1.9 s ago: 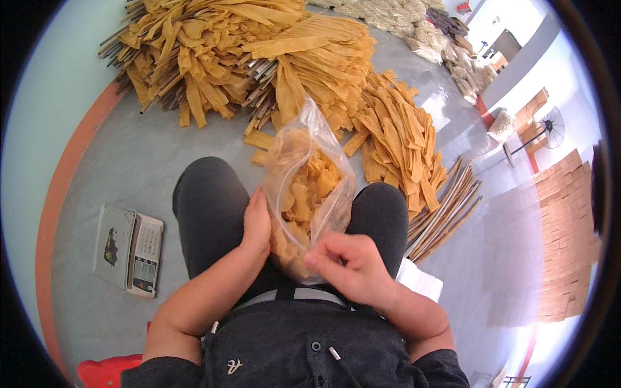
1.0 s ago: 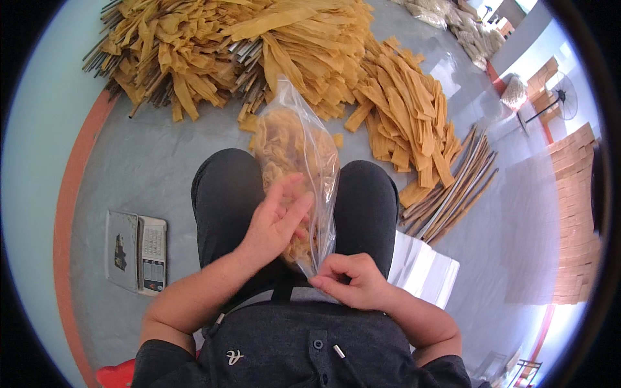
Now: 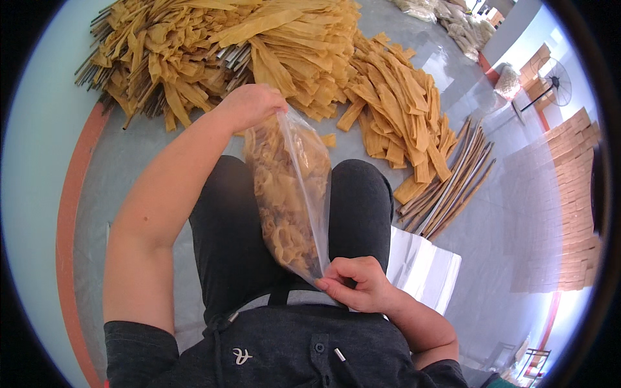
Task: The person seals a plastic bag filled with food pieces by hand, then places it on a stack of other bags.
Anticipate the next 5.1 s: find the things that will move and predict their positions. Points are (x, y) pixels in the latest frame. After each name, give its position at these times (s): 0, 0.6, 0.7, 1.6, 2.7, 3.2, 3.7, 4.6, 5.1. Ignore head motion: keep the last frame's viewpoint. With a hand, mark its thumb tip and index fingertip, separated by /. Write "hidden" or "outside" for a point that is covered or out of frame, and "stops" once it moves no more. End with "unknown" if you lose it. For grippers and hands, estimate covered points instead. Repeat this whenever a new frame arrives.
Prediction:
left hand: (278, 110)/(282, 107) (324, 271)/(347, 258) (323, 273)/(339, 263) (317, 264)/(326, 258) (301, 216)/(311, 212) (300, 195)/(313, 191) (296, 197)/(308, 193) (285, 127)/(293, 127) (258, 70)/(256, 74)
right hand: (321, 285)/(336, 287) (331, 287)/(340, 287) (333, 286)/(341, 286) (338, 279)/(343, 277) (341, 275)/(343, 277) (344, 278)/(353, 275) (320, 230)/(331, 232) (326, 239)/(332, 244) (324, 246)/(333, 250)

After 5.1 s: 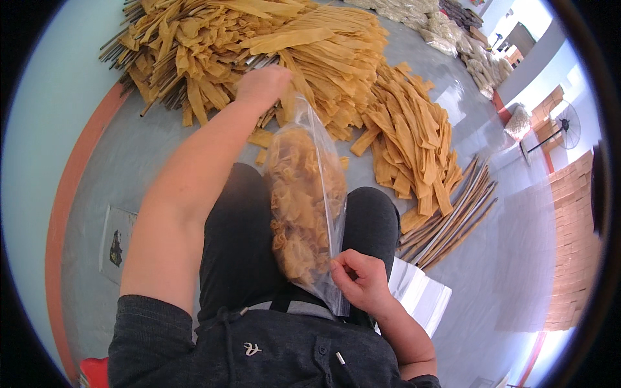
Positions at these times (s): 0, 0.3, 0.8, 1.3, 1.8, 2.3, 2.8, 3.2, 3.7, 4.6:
left hand: (293, 86)/(290, 89) (330, 187)/(309, 204) (313, 190)/(307, 197) (307, 125)/(303, 129) (280, 89)/(278, 101) (300, 100)/(295, 106) (311, 95)/(293, 108) (332, 178)/(306, 196) (330, 167)/(317, 186) (336, 324)/(324, 313)
right hand: (332, 265)/(340, 270) (330, 267)/(336, 270) (327, 264)/(336, 269) (330, 270)/(339, 274) (328, 276)/(339, 280) (328, 273)/(340, 278) (331, 270)/(338, 274) (330, 266)/(337, 268) (329, 268)/(339, 273) (337, 295)/(345, 299)

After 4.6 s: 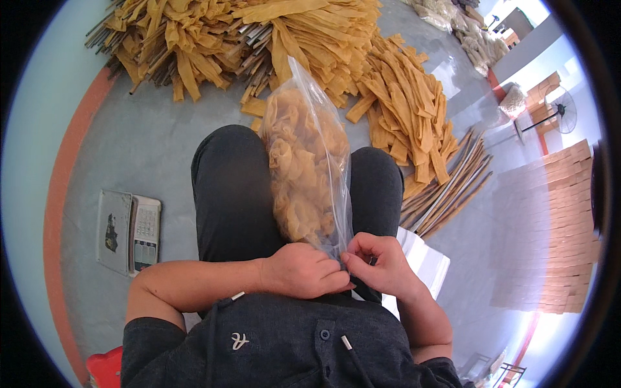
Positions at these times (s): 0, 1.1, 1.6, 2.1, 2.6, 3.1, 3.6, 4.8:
left hand: (345, 288)/(332, 277) (339, 291)/(336, 281) (332, 238)/(343, 224) (336, 207)/(342, 200) (342, 250)/(353, 243) (345, 248)/(350, 243) (341, 252)/(350, 247) (333, 240)/(350, 238)
right hand: (345, 256)/(353, 260) (344, 246)/(347, 247) (345, 257)/(354, 259) (353, 265)/(360, 265) (353, 272)/(360, 272) (352, 274)/(363, 276) (353, 272)/(362, 273) (355, 263)/(361, 262)

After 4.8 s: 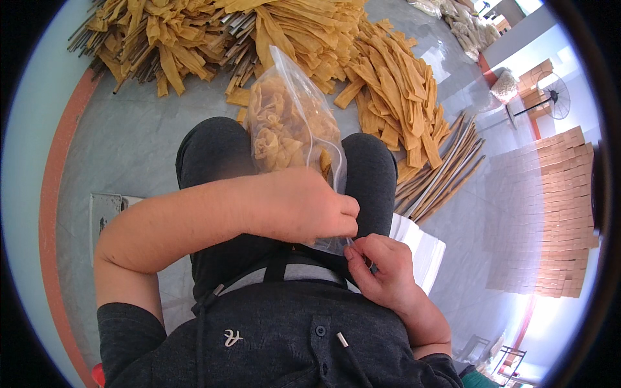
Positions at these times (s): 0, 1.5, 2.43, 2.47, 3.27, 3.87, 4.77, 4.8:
left hand: (325, 232)/(343, 230) (325, 218)/(342, 213) (303, 132)/(319, 131) (303, 130)/(319, 129) (304, 126)/(293, 149) (351, 270)/(334, 257) (346, 267)/(343, 260) (347, 267)/(344, 260)
right hand: (349, 255)/(355, 254) (348, 264)/(353, 264) (354, 258)/(359, 260) (354, 258)/(359, 260) (346, 270)/(359, 272) (341, 219)/(345, 225) (333, 165)/(331, 168) (332, 162)/(331, 166)

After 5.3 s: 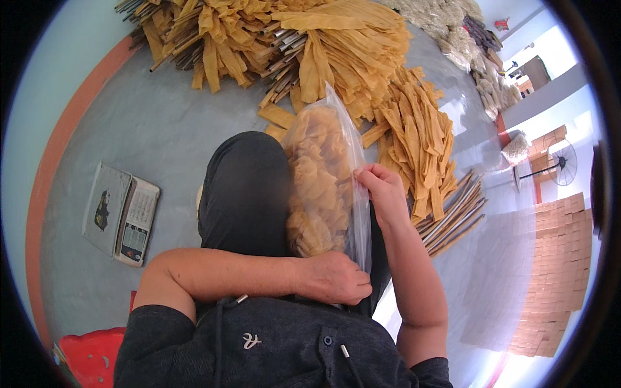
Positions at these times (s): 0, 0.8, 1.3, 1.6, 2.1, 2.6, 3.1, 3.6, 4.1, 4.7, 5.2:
left hand: (356, 298)/(353, 288) (383, 215)/(344, 207) (366, 179)/(341, 176) (364, 168)/(345, 157) (356, 166)/(349, 164) (357, 170)/(351, 167) (357, 175)/(351, 171) (355, 172)/(347, 171) (356, 170)/(346, 170) (351, 112)/(336, 126) (345, 116)/(338, 128)
right hand: (357, 170)/(355, 175) (354, 132)/(354, 136) (354, 134)/(355, 139) (353, 137)/(353, 142) (355, 126)/(354, 132) (350, 97)/(351, 101) (348, 78)/(349, 81) (353, 70)/(355, 82) (350, 79)/(353, 95) (344, 132)/(351, 145) (342, 146)/(349, 148)

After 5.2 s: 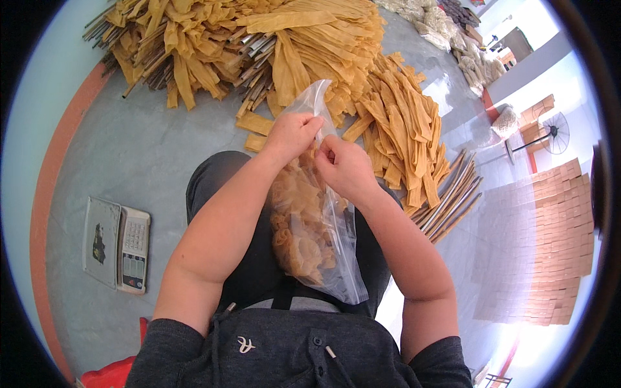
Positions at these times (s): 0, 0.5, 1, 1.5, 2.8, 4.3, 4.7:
left hand: (320, 121)/(314, 133) (321, 116)/(315, 132) (342, 158)/(320, 174) (337, 167)/(321, 178) (331, 149)/(326, 165) (324, 179)/(317, 189) (318, 166)/(312, 174)
right hand: (319, 154)/(327, 156) (325, 180)/(333, 182) (333, 191)/(336, 194) (334, 193)/(338, 194) (361, 296)/(363, 295) (347, 285)/(357, 282) (344, 300)/(349, 296)

